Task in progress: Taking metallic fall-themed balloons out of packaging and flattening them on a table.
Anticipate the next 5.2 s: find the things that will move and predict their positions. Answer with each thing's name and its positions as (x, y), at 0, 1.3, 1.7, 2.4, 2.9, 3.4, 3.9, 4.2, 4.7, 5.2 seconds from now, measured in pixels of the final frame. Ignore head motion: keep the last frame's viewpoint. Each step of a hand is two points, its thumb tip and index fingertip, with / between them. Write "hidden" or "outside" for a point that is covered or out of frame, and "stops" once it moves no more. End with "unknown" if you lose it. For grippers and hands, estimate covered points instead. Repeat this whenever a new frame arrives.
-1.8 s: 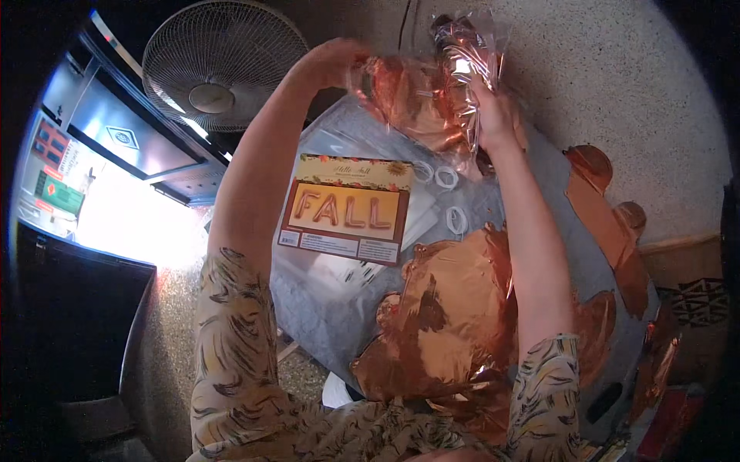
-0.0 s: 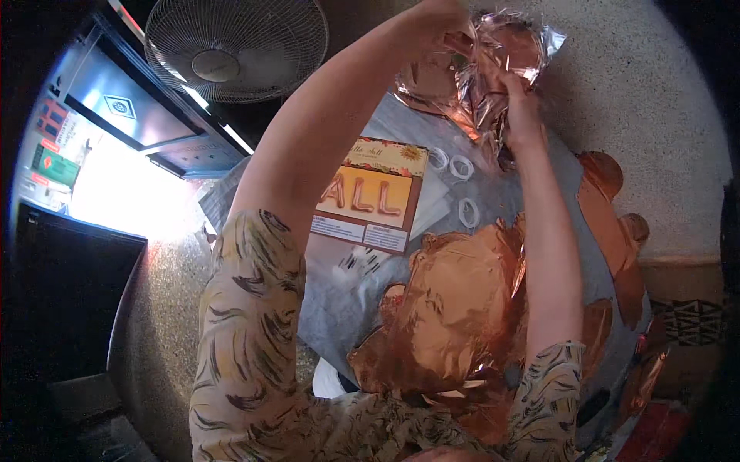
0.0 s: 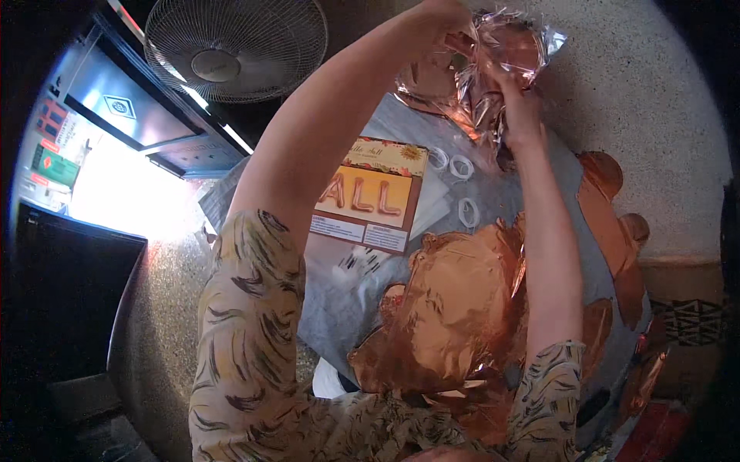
stack of copper foil balloons with clear edges: (476, 79) (462, 60) (475, 72) (480, 82) (482, 83) (479, 83) (481, 86) (481, 79) stops
left hand: (475, 56)/(478, 46) (443, 44)/(438, 47) (449, 46)/(442, 48) (444, 91)/(447, 77) (437, 97)/(446, 77) (438, 76)/(442, 78) (416, 79)/(421, 64) (420, 63)/(416, 61) (449, 43)/(442, 36) (431, 26)/(413, 17)
right hand: (492, 70)/(490, 72) (474, 55)/(482, 62) (485, 63)/(493, 68) (489, 63)/(493, 71) (492, 67)/(496, 75) (494, 67)/(500, 75) (493, 65)/(495, 75) stops

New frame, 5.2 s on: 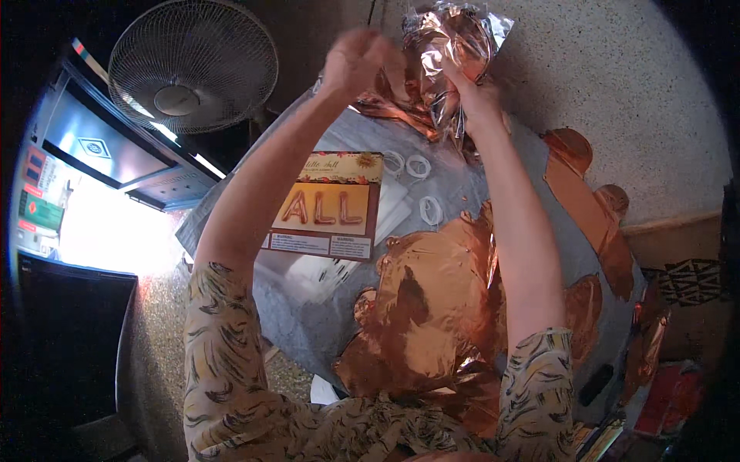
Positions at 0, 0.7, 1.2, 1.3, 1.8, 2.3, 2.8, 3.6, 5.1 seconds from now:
stack of copper foil balloons with clear edges: (437, 75) (421, 77) (415, 70) (406, 72) (417, 86) (424, 86) (417, 89) (406, 90) (429, 130)
long copper foil balloon: (428, 306) (428, 306) (428, 306) (428, 306) (428, 306) (428, 306) (428, 306) (428, 306) (422, 321)
left hand: (379, 35)/(362, 29) (414, 30)/(414, 23) (371, 41)/(379, 42) (343, 49)/(351, 49) (383, 45)/(375, 44) (391, 53)/(381, 50) (396, 74)/(378, 43) (371, 78)/(352, 77) (371, 349)/(355, 330)
right hand: (439, 61)/(446, 69) (421, 80)/(435, 54) (437, 75)/(438, 75) (437, 68)/(430, 78) (420, 81)/(429, 61) (421, 88)/(426, 72) (444, 74)/(439, 73) (408, 77)/(414, 75) (484, 426)/(498, 412)

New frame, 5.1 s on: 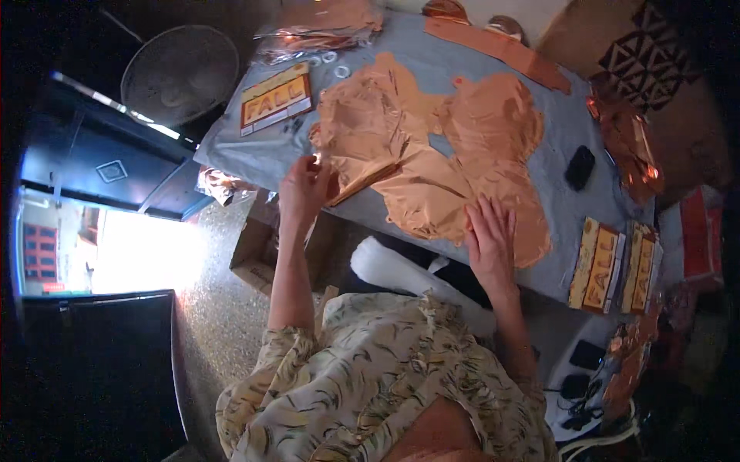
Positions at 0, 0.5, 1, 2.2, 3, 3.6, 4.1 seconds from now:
long copper foil balloon: (361, 136) (359, 139) (361, 146) (390, 178) (405, 197) (422, 198) outside
left hand: (326, 163)/(316, 161) (329, 144)/(315, 150) (336, 128)/(335, 133) (420, 236)/(426, 225) (376, 215)/(408, 215) (353, 189)/(360, 188) outside
right hand: (470, 229)/(473, 205) (403, 218)/(398, 190) (381, 211)/(377, 186) (463, 236)/(451, 216) (466, 234)/(468, 216) (518, 229)/(518, 197) outside

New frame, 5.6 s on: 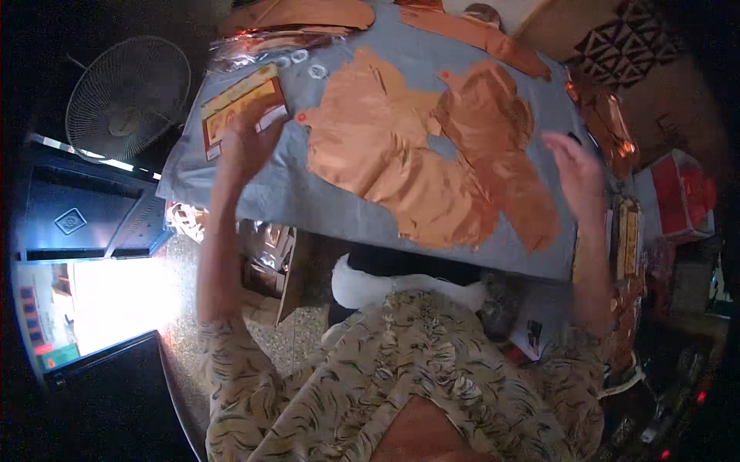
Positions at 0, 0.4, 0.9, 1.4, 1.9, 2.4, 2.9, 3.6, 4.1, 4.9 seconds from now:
lobed copper foil balloon: (382, 156) (398, 160) (399, 169) (415, 167) (419, 161) (407, 151) (413, 156) (401, 168) (402, 174) (402, 174)
lobed copper foil balloon: (495, 139) (495, 139) (518, 160) (517, 153) (503, 149) (487, 146) (488, 166) (488, 170) (476, 172) (490, 172)
left hand: (279, 121)/(275, 101) (342, 167)/(319, 132) (326, 154)/(307, 144) (359, 111)/(343, 95) (395, 121)/(376, 90) (405, 134)/(391, 90) (405, 139)/(396, 100) (420, 125)/(414, 99) (477, 129)/(469, 105) (499, 135)/(495, 126)
right hand: (551, 149)/(544, 137) (455, 249)/(453, 225) (498, 223)/(509, 205) (511, 202)/(516, 201) (507, 191)/(514, 182) (453, 183)/(453, 161) (497, 201)/(515, 178) (512, 202)/(491, 193) (464, 215)/(463, 224) (467, 222)/(464, 238)

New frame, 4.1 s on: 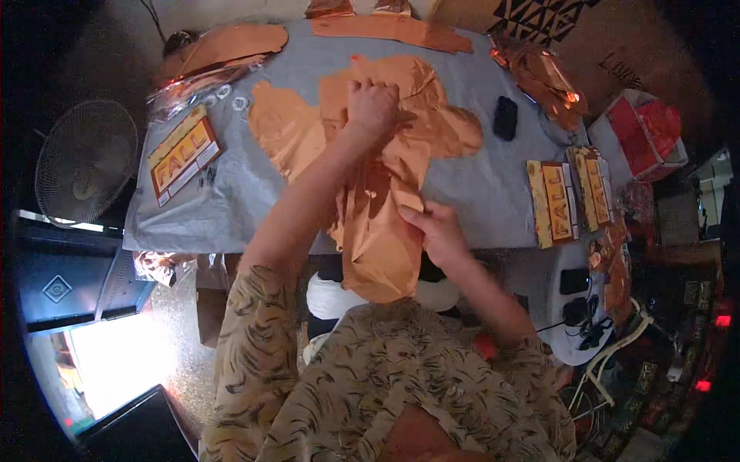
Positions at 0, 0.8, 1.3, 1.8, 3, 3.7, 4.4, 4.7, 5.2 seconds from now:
lobed copper foil balloon: (399, 156) (405, 155) (394, 142) (383, 137) (393, 125) (391, 136) (399, 137) stops
left hand: (403, 117)/(391, 96) (423, 117)/(419, 109) (362, 79)/(356, 80) (331, 112)/(318, 107) (386, 171)/(383, 139) (313, 114)/(316, 107) (347, 93)/(335, 72) (371, 72)/(349, 69) (355, 67)/(341, 58)
right hand: (403, 203)/(404, 212) (408, 209)/(409, 226) (413, 206)/(408, 217) (425, 182)/(419, 182) (442, 138)/(425, 130) (410, 190)/(407, 184) (419, 181)/(415, 179) (415, 184)/(412, 182) (425, 184)/(422, 180)

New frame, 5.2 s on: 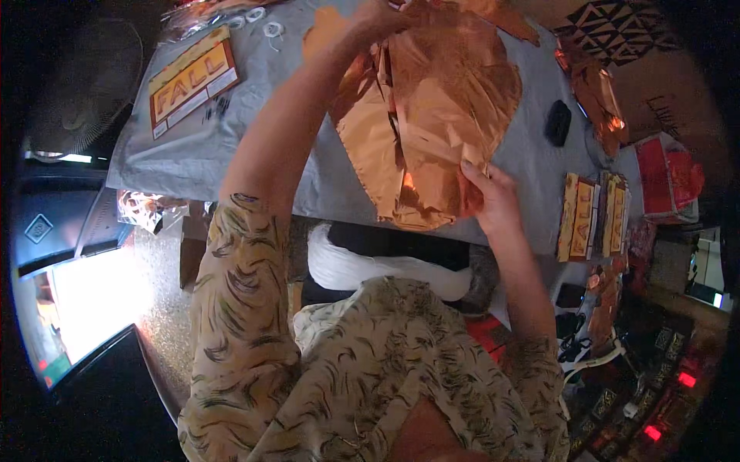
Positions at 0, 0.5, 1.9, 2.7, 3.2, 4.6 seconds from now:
lobed copper foil balloon: (451, 106) (465, 125) (447, 118) (461, 122) stops
left hand: (415, 20)/(399, 7) (422, 26)/(423, 23) (423, 31)/(401, 16) (429, 28)/(419, 10) (434, 28)/(425, 12) (438, 33)/(427, 15)
right hand: (469, 166)/(465, 161) (470, 187)/(464, 178) (455, 198)/(451, 198) (479, 197)/(471, 194) (467, 193)/(460, 193) (432, 181)/(431, 137)

